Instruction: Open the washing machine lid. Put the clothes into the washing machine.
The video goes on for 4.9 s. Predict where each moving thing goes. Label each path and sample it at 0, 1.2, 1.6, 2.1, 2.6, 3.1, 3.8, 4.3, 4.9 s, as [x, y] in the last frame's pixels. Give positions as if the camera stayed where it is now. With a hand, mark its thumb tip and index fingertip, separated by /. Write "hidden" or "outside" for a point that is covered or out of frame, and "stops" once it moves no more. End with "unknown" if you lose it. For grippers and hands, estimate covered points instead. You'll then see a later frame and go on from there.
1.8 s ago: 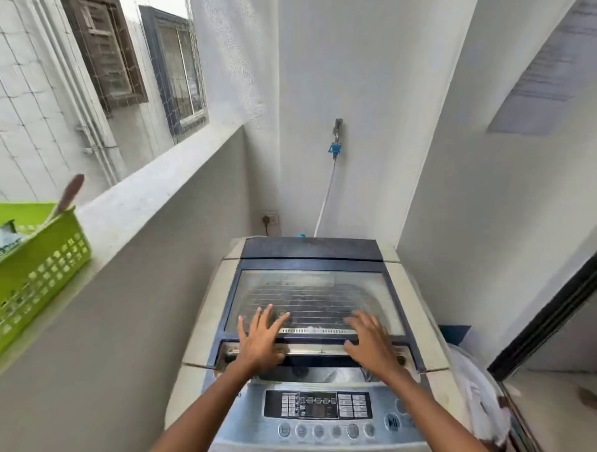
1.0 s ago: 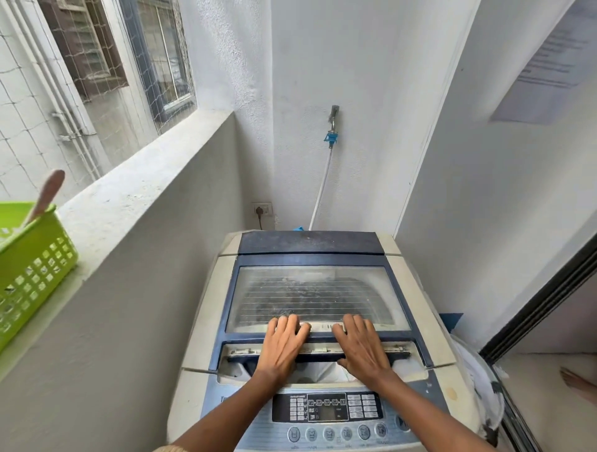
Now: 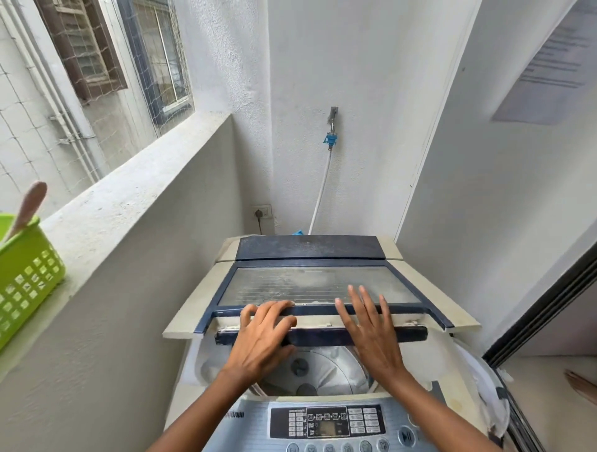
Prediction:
washing machine lid: [319, 293] [317, 227] [309, 227] [306, 225] [309, 225] [280, 226] stops
left hand: [293, 360]/[292, 327] [291, 198]/[281, 188] [291, 181]/[277, 178] [292, 180]/[278, 176] [288, 192]/[283, 179] [285, 239]/[284, 245] [454, 286]/[461, 299] [474, 335]/[468, 340] [450, 364]/[446, 369]
right hand: [356, 335]/[341, 298] [328, 205]/[340, 187] [321, 188]/[342, 179] [322, 187]/[340, 177] [335, 201]/[343, 178] [352, 253]/[351, 227] [481, 328]/[477, 327] [496, 380]/[499, 386] [460, 383]/[472, 376]

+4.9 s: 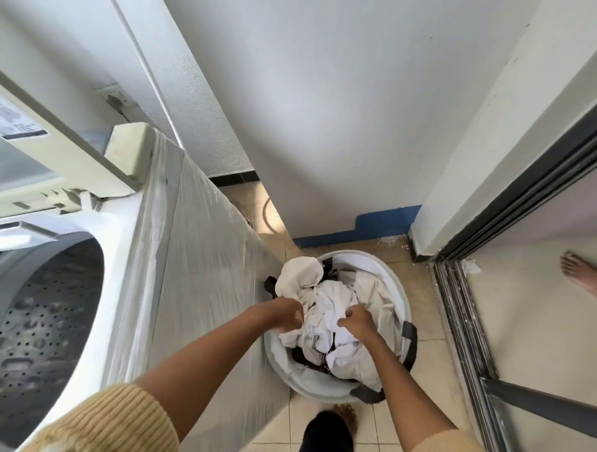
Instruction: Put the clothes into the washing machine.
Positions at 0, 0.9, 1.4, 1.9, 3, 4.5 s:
white T-shirt: [331, 317] [115, 242] [44, 302] outside outside [81, 354]
left hand: [296, 320]/[295, 323] outside outside outside outside outside/[31, 265]
right hand: [340, 324]/[352, 319] [217, 282]/[202, 312] outside outside outside [96, 251]/[91, 242]

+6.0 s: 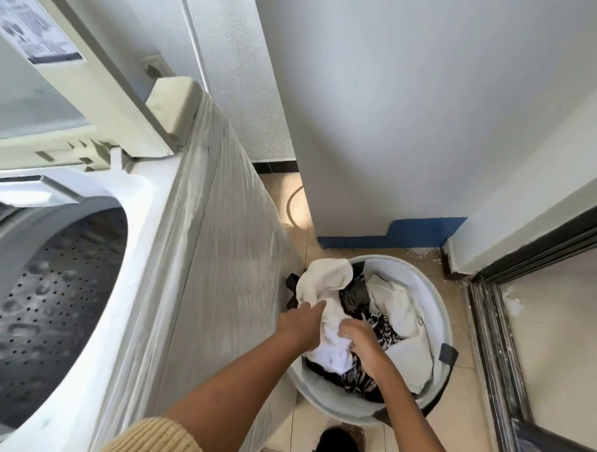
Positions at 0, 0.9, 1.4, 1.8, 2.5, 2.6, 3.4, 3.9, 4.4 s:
white T-shirt: [326, 312] [86, 237] outside outside outside outside outside [43, 277] [117, 325]
right hand: [338, 333]/[347, 334] [75, 235]/[88, 219] unknown

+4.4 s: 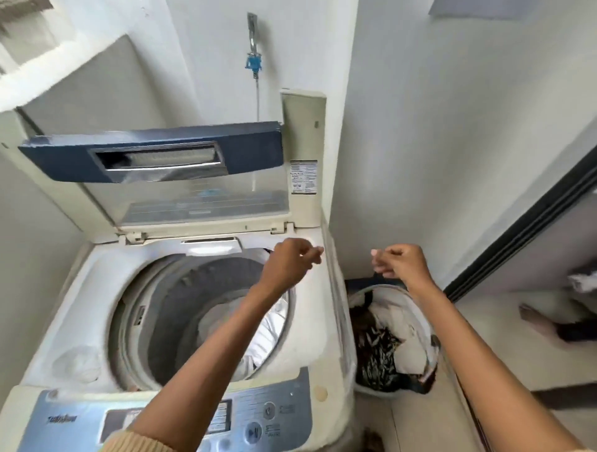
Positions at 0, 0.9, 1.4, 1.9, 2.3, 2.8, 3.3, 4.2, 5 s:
black and white leaf-print pants: [378, 359] [378, 356] [387, 336] [419, 296] [386, 254] [259, 237] [233, 212] [245, 310] [224, 297]
left hand: [321, 248]/[320, 266] [374, 344]/[374, 350] [393, 342]/[390, 328] [429, 260]/[425, 266] [358, 177]/[375, 186] [153, 168]/[185, 170] [186, 121]/[196, 125] [264, 282]/[233, 213] [205, 272]/[179, 238]
right hand: [372, 252]/[377, 261] [380, 347]/[387, 334] [389, 320]/[388, 312] [431, 292]/[419, 279] [379, 280]/[377, 264] [339, 197]/[326, 191] [264, 214]/[267, 181] [218, 209]/[221, 202] [213, 195]/[206, 189]

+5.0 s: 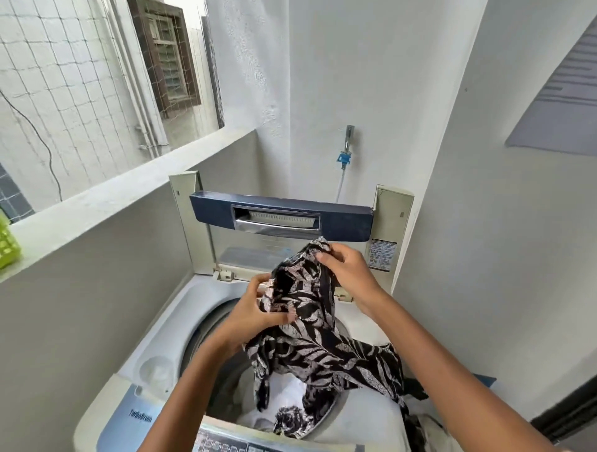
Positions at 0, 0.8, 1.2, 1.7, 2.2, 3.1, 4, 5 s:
black and white leaf-print pants: [308, 340] [285, 324] [277, 358] [271, 341] [265, 345] [280, 274] [276, 404] [276, 404]
left hand: [302, 313]/[281, 281] [206, 248]/[220, 246] [219, 258]/[225, 251] [224, 274]/[223, 275] [271, 292]/[263, 285] [228, 215]/[220, 174] [465, 355]/[461, 354] outside
right hand: [316, 253]/[312, 248] [302, 279]/[291, 273] [361, 379]/[362, 349] [307, 316]/[308, 307] [295, 285]/[287, 278] [331, 215]/[336, 155] [495, 388]/[485, 383] outside

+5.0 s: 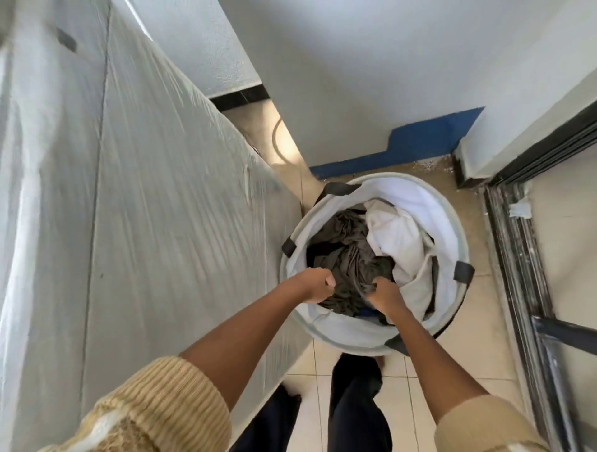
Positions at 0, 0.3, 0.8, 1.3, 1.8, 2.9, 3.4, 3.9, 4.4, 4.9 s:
olive-grey shirt: [353, 266] [349, 274] [177, 242] hidden hidden hidden hidden hidden hidden outside
left hand: [329, 286]/[331, 283] [336, 305]/[346, 260] unknown
right hand: [364, 295]/[368, 293] [345, 281]/[339, 277] [318, 324]/[326, 265] unknown

